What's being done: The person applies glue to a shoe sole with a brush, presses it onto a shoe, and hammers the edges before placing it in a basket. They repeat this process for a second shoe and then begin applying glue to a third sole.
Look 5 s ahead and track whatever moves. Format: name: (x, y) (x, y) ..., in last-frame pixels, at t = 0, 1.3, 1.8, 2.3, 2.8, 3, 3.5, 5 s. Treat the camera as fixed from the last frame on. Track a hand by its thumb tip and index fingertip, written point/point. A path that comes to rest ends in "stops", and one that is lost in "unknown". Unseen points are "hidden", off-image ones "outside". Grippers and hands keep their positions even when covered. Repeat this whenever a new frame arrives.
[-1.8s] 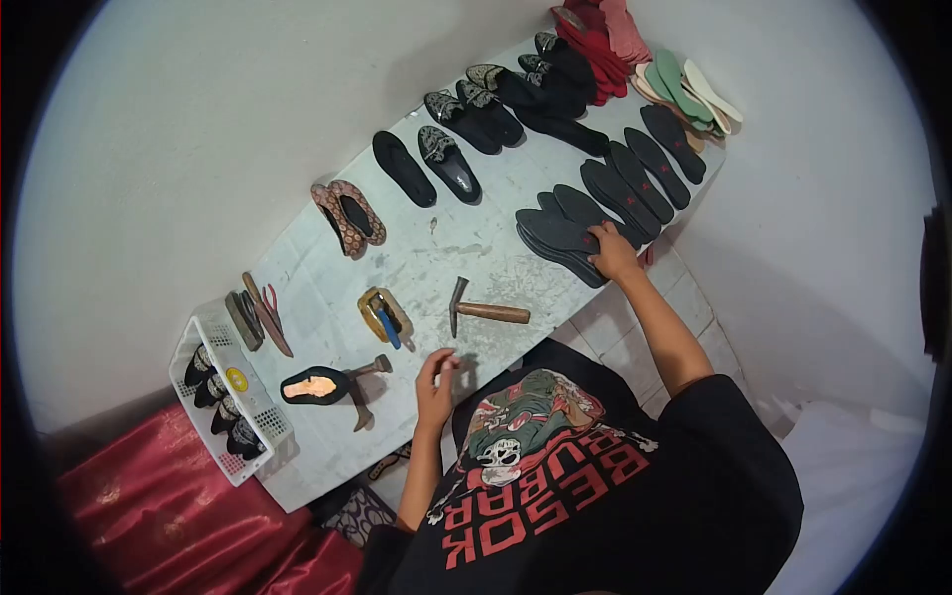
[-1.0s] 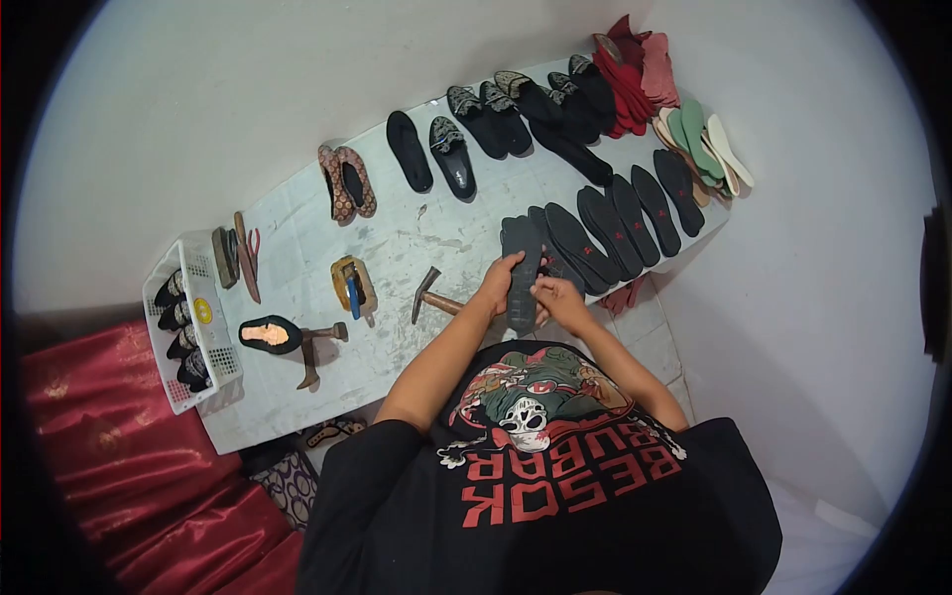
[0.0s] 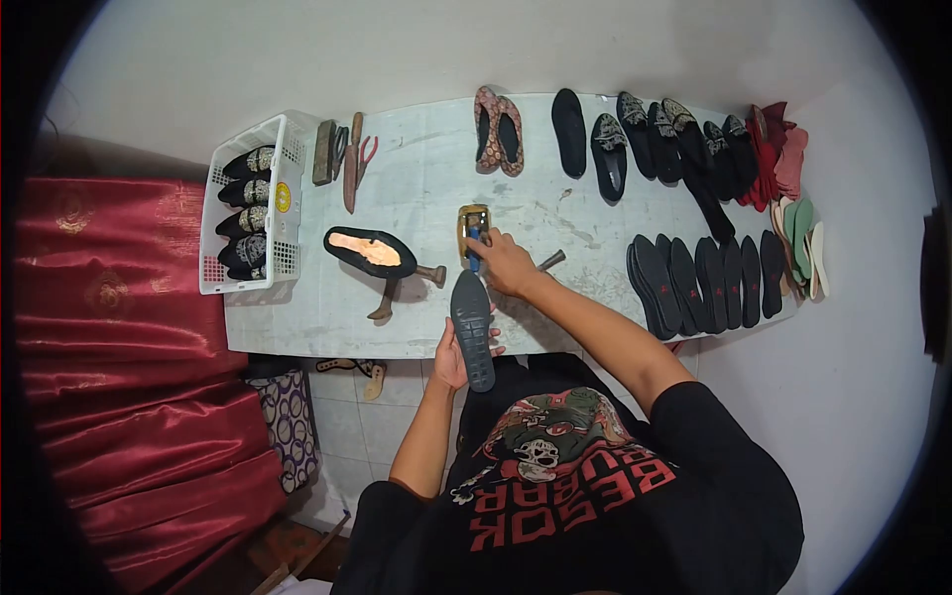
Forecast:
black rubber shoe sole: (473, 329) (464, 270) (488, 264) (493, 266) (474, 280) (475, 284) (477, 269) (490, 255)
blue-handled glue brush: (473, 245) (491, 197) (499, 226) (494, 227) (482, 257) (486, 208) (500, 284) (514, 256)
left hand: (450, 317)/(483, 306) (438, 266)/(475, 266) (468, 256)/(501, 255) (468, 258)/(501, 252) (454, 271)/(484, 269) (453, 277)/(483, 277) (449, 259)/(485, 257) (458, 248)/(494, 240)
right hand: (495, 268)/(472, 242) (484, 200)/(487, 190) (483, 236)/(486, 220) (478, 231)/(480, 216) (461, 267)/(468, 257) (471, 219)/(476, 208) (481, 300)/(483, 280) (496, 268)/(496, 245)

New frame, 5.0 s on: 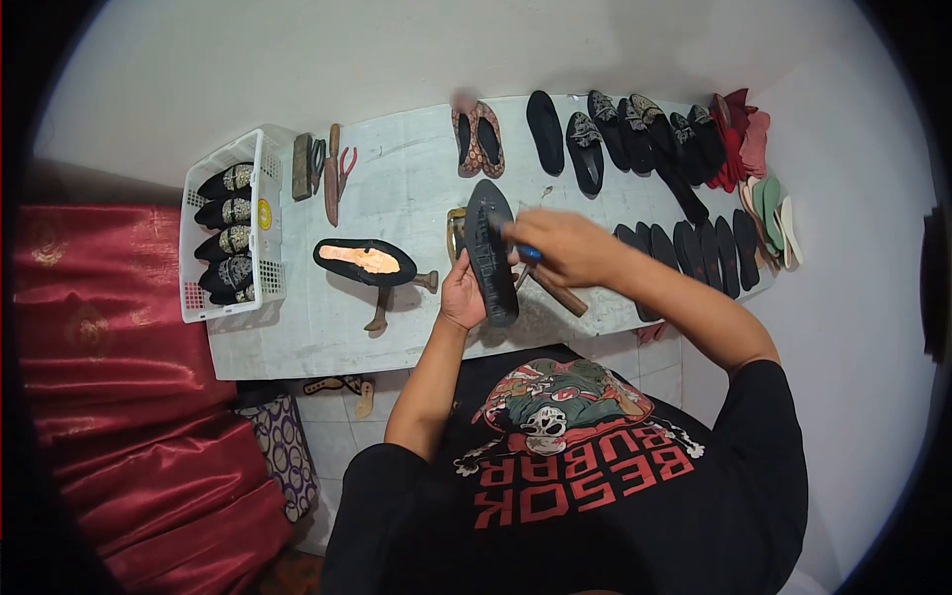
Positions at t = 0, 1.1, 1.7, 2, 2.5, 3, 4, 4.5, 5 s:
black rubber shoe sole: (491, 253) (493, 205) (499, 201) (514, 204) (498, 194) (500, 196) (558, 237) (579, 255) (592, 252)
blue-handled glue brush: (524, 248) (553, 322) (574, 283) (584, 228) (548, 259) (584, 252) (644, 203) (645, 224) (674, 213)
left hand: (459, 249)/(494, 238) (459, 210)/(495, 192) (465, 208)/(500, 190) (480, 206)/(515, 191) (465, 199)/(505, 185) (463, 196)/(498, 180) (536, 243)/(547, 211) (555, 264)/(580, 238) (570, 253)/(587, 230)
right hand: (514, 260)/(511, 238) (545, 326)/(544, 311) (566, 288)/(569, 273) (576, 240)/(581, 219) (537, 269)/(543, 250) (580, 265)/(586, 249) (639, 211)/(643, 198) (646, 235)/(648, 222) (675, 215)/(674, 206)

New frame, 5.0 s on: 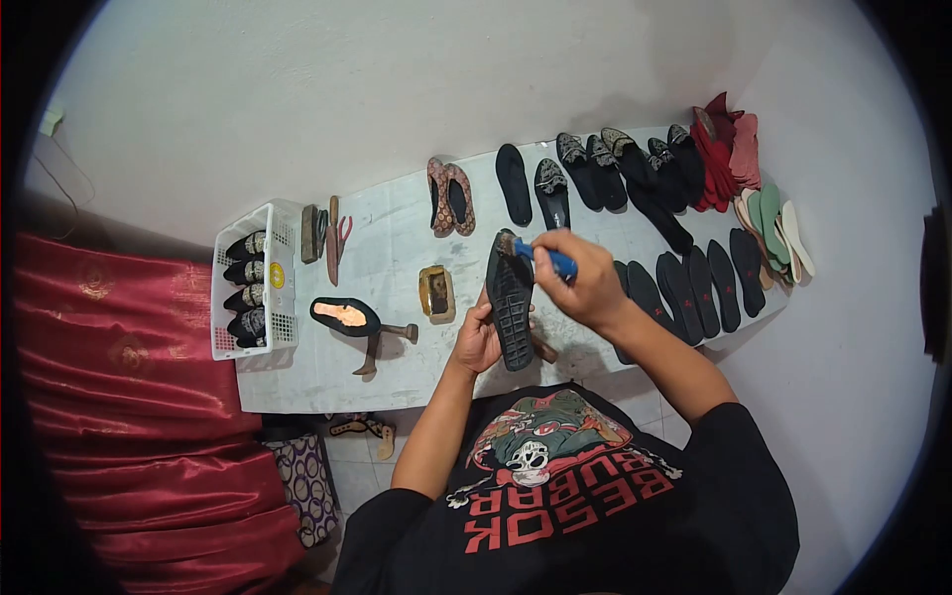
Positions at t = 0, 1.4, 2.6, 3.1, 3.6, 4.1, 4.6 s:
black rubber shoe sole: (510, 300) (469, 337) (434, 337) (430, 342) (433, 349) (472, 378) (451, 355)
blue-handled glue brush: (543, 254) (502, 306) (470, 357) (493, 359) (464, 322) stops
left hand: (485, 303)/(506, 280) (445, 331)/(475, 325) (418, 328)/(439, 312) (414, 337)/(432, 320) (416, 350)/(428, 330) (465, 371)/(481, 352) (421, 369)/(443, 361)
right hand: (538, 256)/(538, 247) (493, 313)/(491, 295) (451, 366)/(453, 347) (486, 375)/(478, 361) (471, 369)/(465, 340) (477, 327)/(502, 349) (480, 319)/(487, 335)

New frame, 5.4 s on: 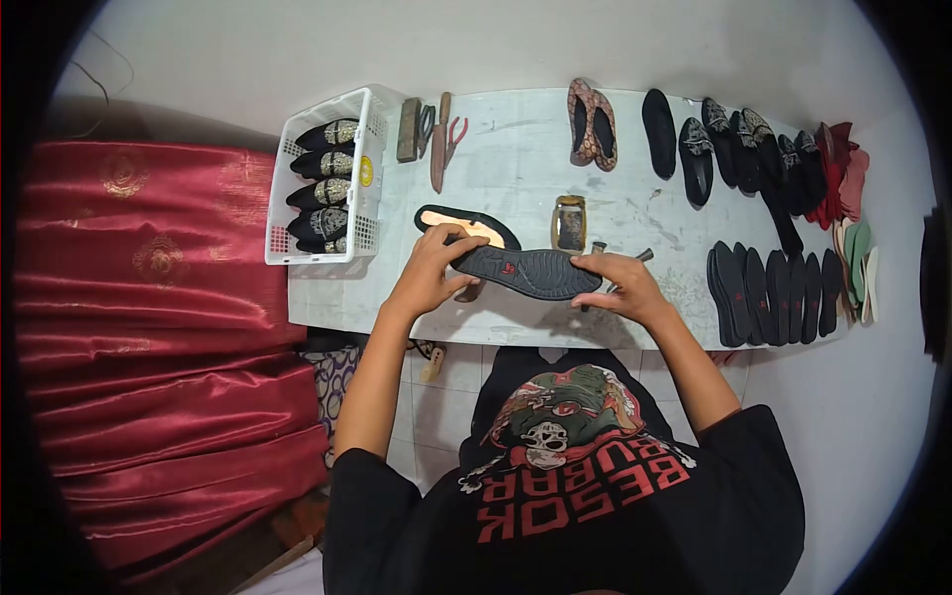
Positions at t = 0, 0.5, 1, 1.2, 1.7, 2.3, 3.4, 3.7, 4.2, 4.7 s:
black rubber shoe sole: (527, 272) (485, 248) (476, 235) (475, 237) (478, 239) (478, 242) (473, 238) (475, 238) (468, 234) (468, 231)
left hand: (472, 286)/(481, 239) (428, 252)/(438, 212) (419, 236)/(431, 199) (419, 234)/(428, 199) (416, 231)/(424, 200) (415, 231)/(427, 202) (417, 235)/(427, 193) (424, 235)/(434, 202) (421, 231)/(425, 202) (431, 236)/(433, 218)
right hand: (576, 304)/(576, 260) (508, 282)/(516, 243) (489, 267)/(500, 230) (488, 265)/(498, 228) (490, 263)/(507, 225) (487, 263)/(501, 224) (480, 259)/(499, 218) (479, 258)/(499, 220) (476, 255)/(466, 220) (470, 254)/(465, 238)

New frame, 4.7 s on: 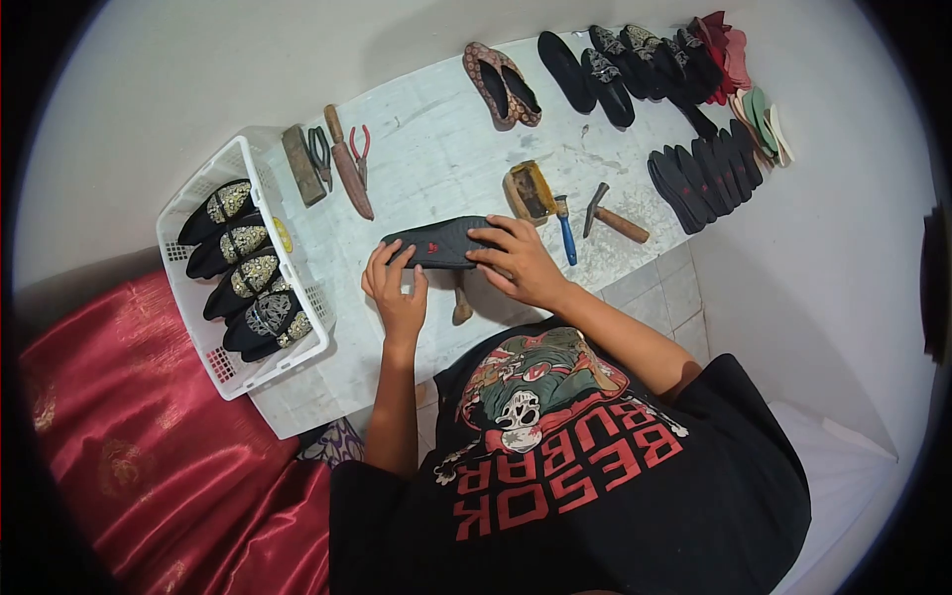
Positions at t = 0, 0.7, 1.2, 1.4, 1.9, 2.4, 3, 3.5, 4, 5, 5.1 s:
wooden-handled hammer: (616, 222) (611, 217) (641, 210) (629, 200) (570, 167) (551, 214) (534, 197) (521, 232) (499, 219) stops
left hand: (418, 270)/(413, 249) (456, 300)/(470, 280) (456, 274)/(464, 219) (456, 272)/(463, 221) (455, 274)/(464, 222) (453, 277)/(463, 219) (446, 277)/(463, 227) (446, 273)/(469, 222) (447, 272)/(463, 224) (449, 261)/(472, 229) (449, 264)/(470, 232)
right hand: (487, 269)/(475, 255) (628, 239)/(623, 215) (649, 234)/(647, 225) (644, 229)/(634, 216) (575, 192)/(562, 159) (563, 232)/(539, 207) (550, 221)/(528, 193) (540, 252)/(506, 228) (526, 233)/(488, 204) (525, 243)/(490, 221) (522, 241)/(487, 215)

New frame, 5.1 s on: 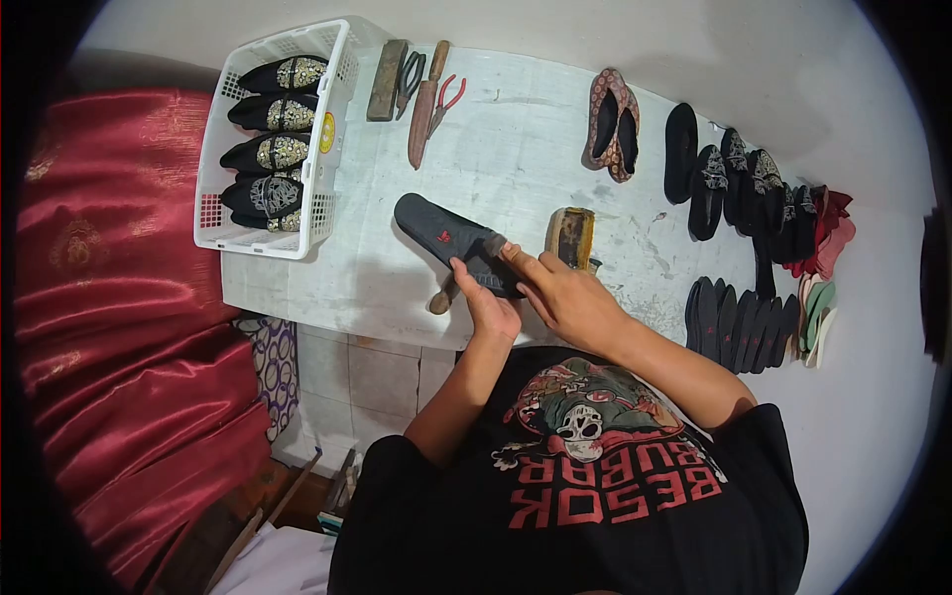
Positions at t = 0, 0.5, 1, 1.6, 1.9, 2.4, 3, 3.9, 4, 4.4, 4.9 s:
black rubber shoe sole: (460, 244) (460, 245) (456, 243) (455, 241) (456, 245) (459, 243) (461, 244) (457, 242) (450, 240) (452, 238) (437, 229)
wooden-handled hammer: (510, 259) (499, 227) (495, 238) (487, 251) (496, 247) (502, 225) (474, 266) (479, 264) (445, 234) (454, 246) (424, 207)
left hand: (451, 260)/(491, 243) (449, 259)/(480, 234) (453, 257)/(437, 251) (461, 254)/(426, 215) (438, 243)/(410, 217) (423, 211)/(416, 192) (422, 212)/(439, 208) (386, 202)/(409, 195) stops
right hand: (524, 292)/(508, 246) (511, 262)/(499, 214) (512, 270)/(494, 226) (507, 283)/(490, 236) (504, 279)/(500, 229) (503, 272)/(504, 229) (493, 295)/(489, 254) (486, 289)/(474, 249) (463, 270)/(452, 224) (464, 276)/(459, 241) (433, 240)/(429, 192)

